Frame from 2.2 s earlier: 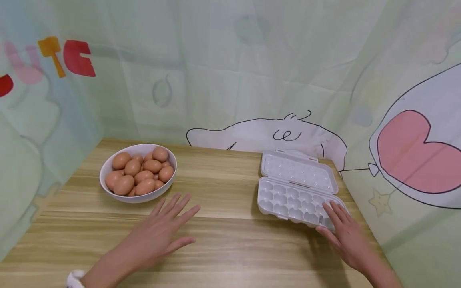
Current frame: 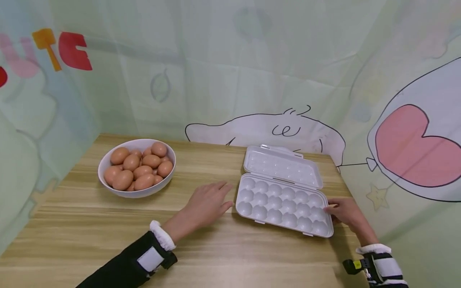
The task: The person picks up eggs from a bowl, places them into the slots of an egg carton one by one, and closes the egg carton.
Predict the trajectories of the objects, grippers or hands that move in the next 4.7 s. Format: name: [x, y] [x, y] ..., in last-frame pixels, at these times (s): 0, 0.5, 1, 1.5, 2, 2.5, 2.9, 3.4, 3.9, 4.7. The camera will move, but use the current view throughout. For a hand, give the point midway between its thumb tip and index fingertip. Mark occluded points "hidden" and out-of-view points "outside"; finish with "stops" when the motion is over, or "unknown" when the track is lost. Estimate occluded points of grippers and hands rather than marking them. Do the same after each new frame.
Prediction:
white plastic egg carton: [283, 191] [262, 193] [250, 198] [236, 208] stops
brown egg: [144, 182] [144, 182] hidden hidden hidden hidden hidden hidden hidden [186, 184]
left hand: [224, 193] [197, 184] [158, 174] [149, 173] [151, 172] [151, 181] [150, 180] [145, 170] unknown
right hand: [314, 206] [295, 205] [283, 208] [273, 215] [271, 216] stops

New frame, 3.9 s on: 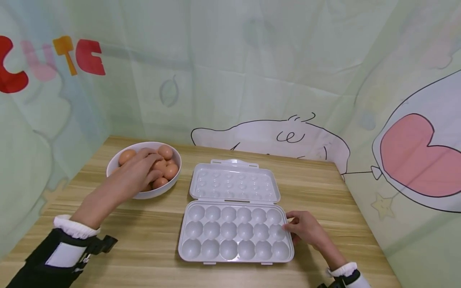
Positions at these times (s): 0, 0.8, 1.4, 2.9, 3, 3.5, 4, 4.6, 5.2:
brown egg: hidden [190, 186] [198, 208] [197, 212] stops

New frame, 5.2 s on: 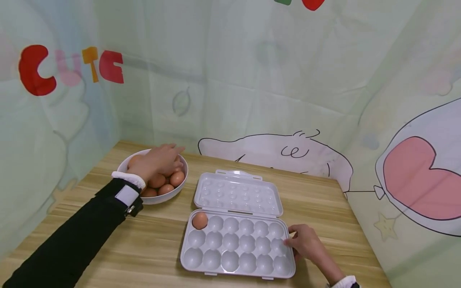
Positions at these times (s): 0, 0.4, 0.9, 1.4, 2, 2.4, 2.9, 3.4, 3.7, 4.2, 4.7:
brown egg: [174, 160] [175, 159] [175, 156] [185, 148] [212, 170] [219, 196] [219, 216] [217, 221] stops
left hand: [176, 156] [173, 163] [171, 164] [185, 147] [210, 170] [216, 196] [214, 215] [211, 220] stops

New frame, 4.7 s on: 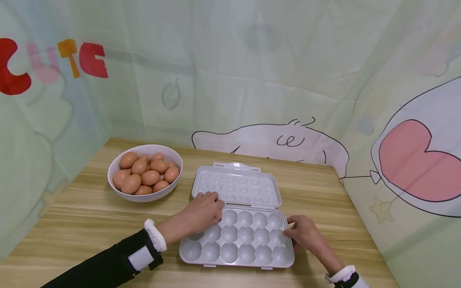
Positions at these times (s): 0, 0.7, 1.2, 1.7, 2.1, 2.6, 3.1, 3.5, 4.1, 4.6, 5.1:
brown egg: [131, 184] [131, 184] [131, 184] [131, 184] [131, 184] [133, 184] [143, 173] [183, 167] [228, 194] [231, 210] [231, 215]
left hand: [209, 216] [209, 196] [173, 181] [142, 174] [139, 175] [139, 173] [146, 169] [180, 164] [225, 191] [228, 208] [228, 215]

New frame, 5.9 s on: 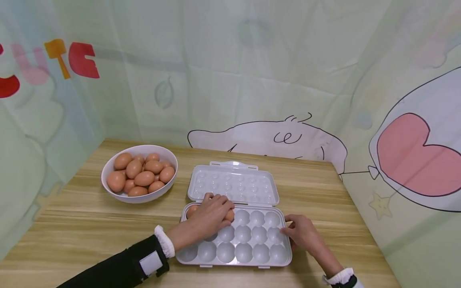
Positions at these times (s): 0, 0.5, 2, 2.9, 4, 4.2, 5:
brown egg: [134, 168] [134, 168] hidden [135, 168] [145, 156] [170, 160] [246, 209]
left hand: [224, 214] [225, 214] [158, 171] [134, 164] [145, 156] [169, 160] [241, 209]

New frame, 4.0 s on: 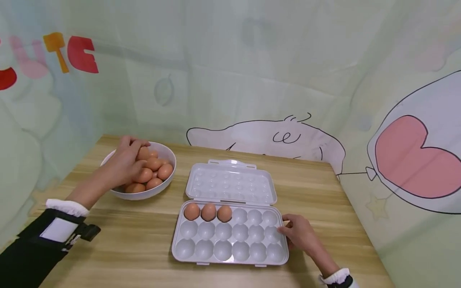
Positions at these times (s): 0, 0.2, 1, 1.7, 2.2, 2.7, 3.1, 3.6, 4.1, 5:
brown egg: [143, 154] [168, 158] [243, 208] [241, 215] stops
left hand: [143, 153] [167, 158] [238, 208] [232, 215] [230, 216] [233, 216] [231, 199] [206, 183] [172, 171] [144, 169]

